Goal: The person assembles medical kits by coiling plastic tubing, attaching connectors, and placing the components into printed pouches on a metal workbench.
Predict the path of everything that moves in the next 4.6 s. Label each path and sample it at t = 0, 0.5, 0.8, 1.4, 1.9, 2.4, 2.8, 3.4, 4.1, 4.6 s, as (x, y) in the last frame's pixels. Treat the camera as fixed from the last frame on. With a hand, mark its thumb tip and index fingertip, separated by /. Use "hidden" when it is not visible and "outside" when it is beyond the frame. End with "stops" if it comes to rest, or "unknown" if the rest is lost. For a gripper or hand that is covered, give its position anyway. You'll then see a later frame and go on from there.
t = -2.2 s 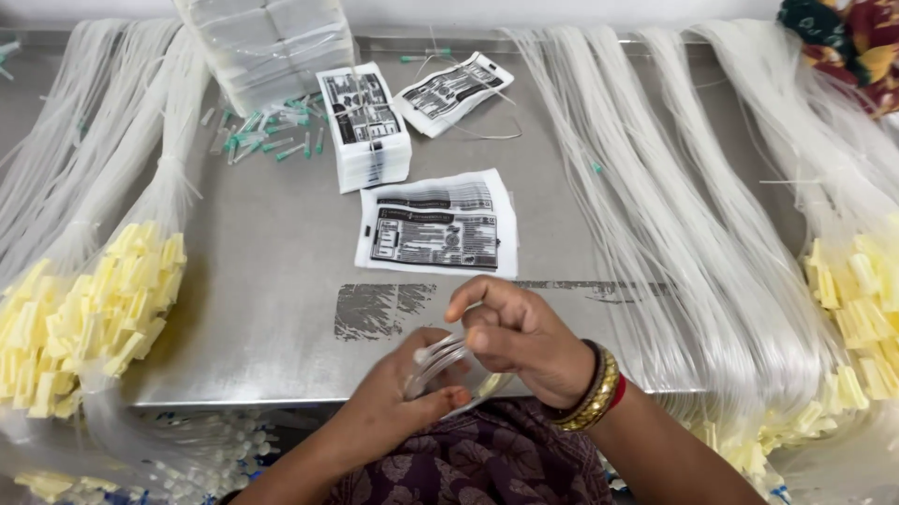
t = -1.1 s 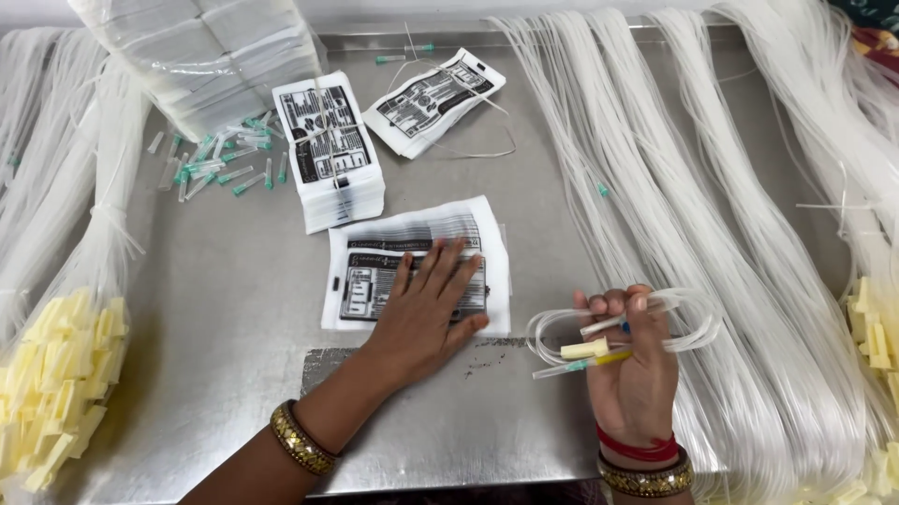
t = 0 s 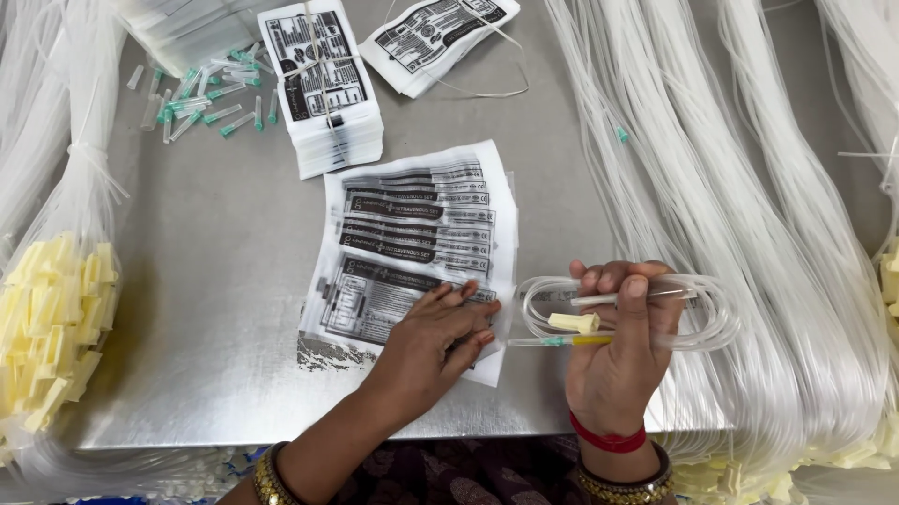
clear IV tubing set with yellow clamp: (625, 313) (604, 328) (592, 311) (594, 316) (589, 308) (576, 336) (561, 351) (520, 449) outside hidden
printed plastic pouch: (403, 317) (398, 316) (402, 322) (397, 332) (397, 333) (394, 341) (398, 367) (393, 484) outside hidden
left hand: (490, 338)/(496, 310) (479, 345)/(471, 350) (489, 354)/(484, 351) (491, 353)/(491, 344) (496, 365)/(492, 354) (486, 357)/(495, 320) (490, 379)/(488, 379) (496, 476)/(496, 462) outside/(416, 488) (361, 499)/(364, 469)
right hand: (641, 285)/(636, 273) (589, 292)/(577, 287) (589, 276)/(586, 262) (589, 279)/(596, 269) (586, 273)/(590, 263) (576, 305)/(581, 290) (563, 323)/(553, 304) (540, 470)/(546, 380) outside (683, 486)/(672, 467)

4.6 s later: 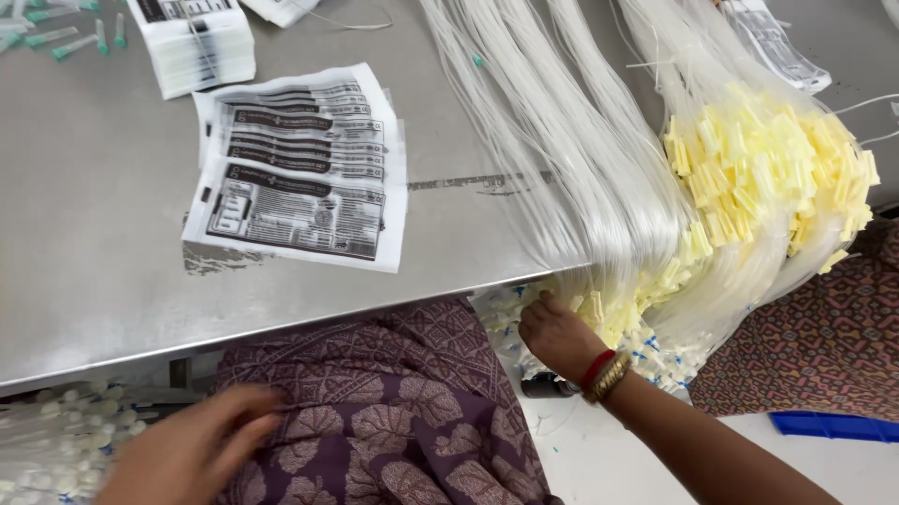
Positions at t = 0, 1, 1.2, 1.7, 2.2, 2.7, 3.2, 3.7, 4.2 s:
clear IV tubing set with yellow clamp: hidden (274, 302) (317, 313) (252, 337) (285, 356) (323, 350) (362, 334) (394, 332) (442, 240)
left hand: (266, 432)/(264, 411) (178, 347)/(205, 342) (296, 354)/(308, 366) (264, 378)/(284, 392) (203, 382)/(217, 389) (317, 351)/(327, 392) (374, 339)/(365, 291) (380, 384)/(396, 373) (260, 211)/(279, 206)
right hand: (541, 337)/(532, 327) (445, 347)/(443, 346) (379, 382)/(393, 372) (338, 343)/(354, 346) (391, 292)/(390, 295) (357, 322)/(370, 309) (369, 266)/(352, 255) (364, 361)/(328, 357) (438, 220)/(428, 216)

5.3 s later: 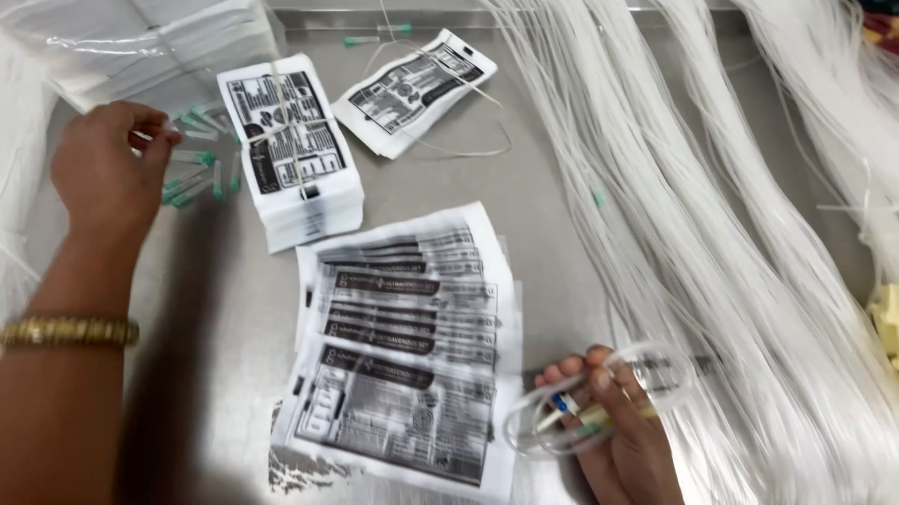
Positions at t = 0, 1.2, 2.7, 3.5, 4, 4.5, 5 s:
clear IV tubing set with yellow clamp: (597, 403) outside (650, 439) (611, 448) outside outside outside
printed plastic pouch: (396, 421) (396, 421) (400, 413) (394, 460) outside outside outside
capped needle with green hub: (171, 130) outside (608, 468) (558, 486) hidden hidden hidden
left hand: (179, 141)/(168, 132) outside (510, 443)/(494, 428) (505, 480)/(507, 456) outside outside outside
right hand: (597, 374)/(588, 361) outside (661, 418)/(650, 386) (586, 420)/(592, 396) outside/(523, 434) outside outside/(546, 496)

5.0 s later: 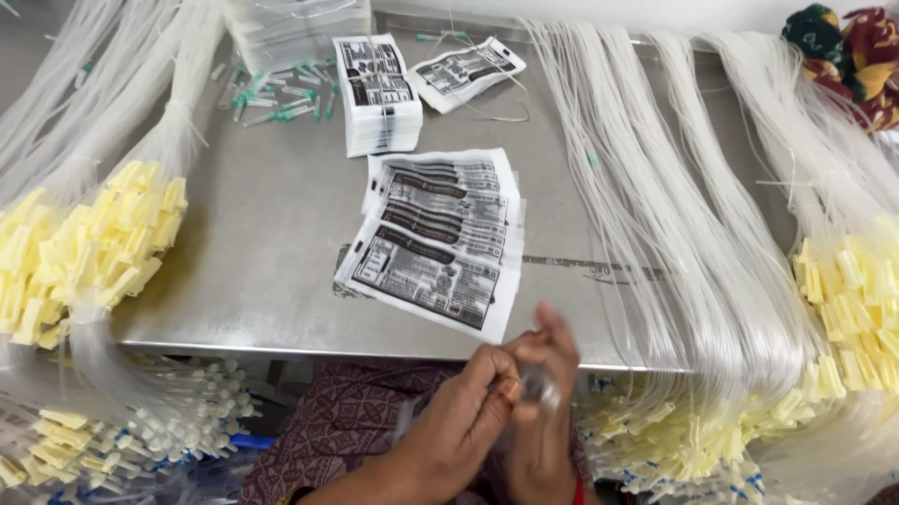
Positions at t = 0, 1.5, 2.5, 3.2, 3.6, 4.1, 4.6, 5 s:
clear IV tubing set with yellow clamp: hidden hidden (327, 307) (398, 345) (370, 366) (414, 343) (449, 370) (481, 364)
left hand: (510, 379)/(505, 383) (282, 449)/(276, 425) (206, 321)/(230, 327) (401, 379)/(406, 404) (347, 347)/(373, 359) (391, 342)/(406, 360) (441, 385)/(438, 344) (481, 391)/(505, 388)
right hand: (537, 355)/(533, 324) (649, 427)/(638, 414) (571, 342)/(569, 344) (452, 389)/(463, 392) (440, 433)/(452, 432) (454, 386)/(455, 386) (479, 325)/(461, 313) (510, 361)/(474, 304)

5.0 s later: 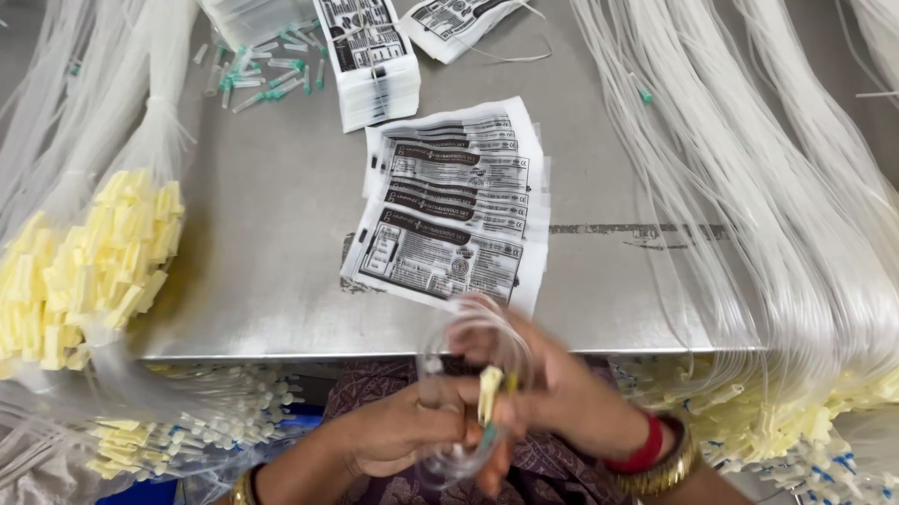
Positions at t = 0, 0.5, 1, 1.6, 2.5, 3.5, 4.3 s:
clear IV tubing set with yellow clamp: (475, 393) (651, 259) (654, 242) (609, 249) (572, 276) (475, 375) hidden
printed plastic pouch: (440, 261) (437, 251) (441, 252) (437, 251) (452, 283) (412, 357) hidden
left hand: (478, 423)/(513, 412) (525, 277)/(510, 266) (519, 274)/(514, 261) (514, 259)/(521, 242) (533, 280)/(528, 289) (496, 375)/(489, 347) (368, 414)/(371, 399)
right hand: (497, 403)/(467, 318) (667, 238)/(651, 244) (663, 220)/(655, 210) (604, 228)/(596, 235) (609, 270)/(603, 253) (490, 382)/(495, 376) (676, 405)/(668, 395)

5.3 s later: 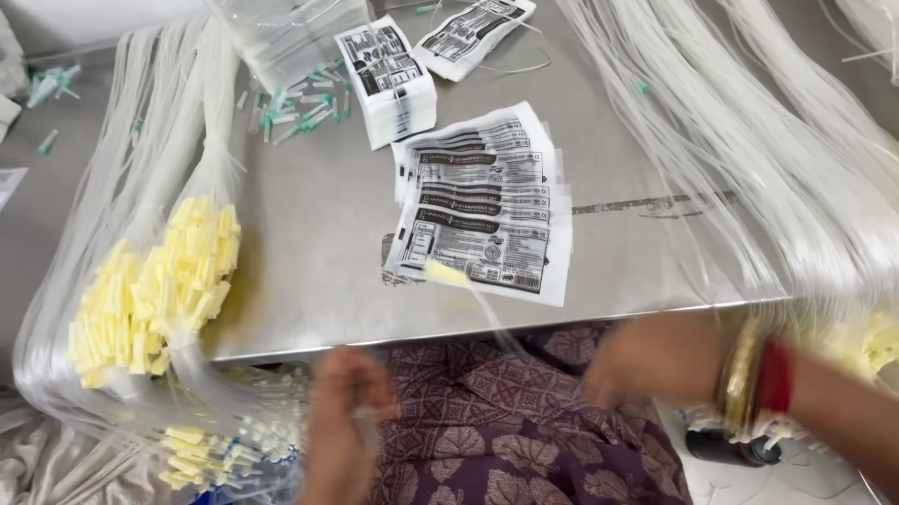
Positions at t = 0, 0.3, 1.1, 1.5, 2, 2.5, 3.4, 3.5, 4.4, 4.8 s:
clear IV tubing set with yellow clamp: (449, 330) (492, 401) (438, 375) (425, 372) (479, 375) (528, 371) (656, 210) (653, 207) (570, 234) (549, 267)
printed plastic pouch: (478, 252) (478, 252) (478, 252) (478, 252) (478, 252) (478, 252) (465, 236) (463, 235) (467, 255) (465, 279)
left hand: (348, 361)/(375, 371) (448, 421)/(448, 440) (445, 395)/(453, 418) (397, 355)/(421, 381) (485, 390)/(476, 339) (520, 424)/(547, 418) (541, 254)/(534, 246) (536, 253)/(534, 242) (540, 251)/(539, 255) (539, 273)/(535, 278)
right hand: (593, 383)/(596, 401) (612, 270)/(604, 273) (493, 383)/(503, 385) (492, 420)/(505, 418) (489, 325)/(475, 322) (540, 392)/(482, 327) (670, 188)/(656, 181) (667, 185)/(655, 178) (539, 231)/(560, 192) (573, 280)/(580, 247)

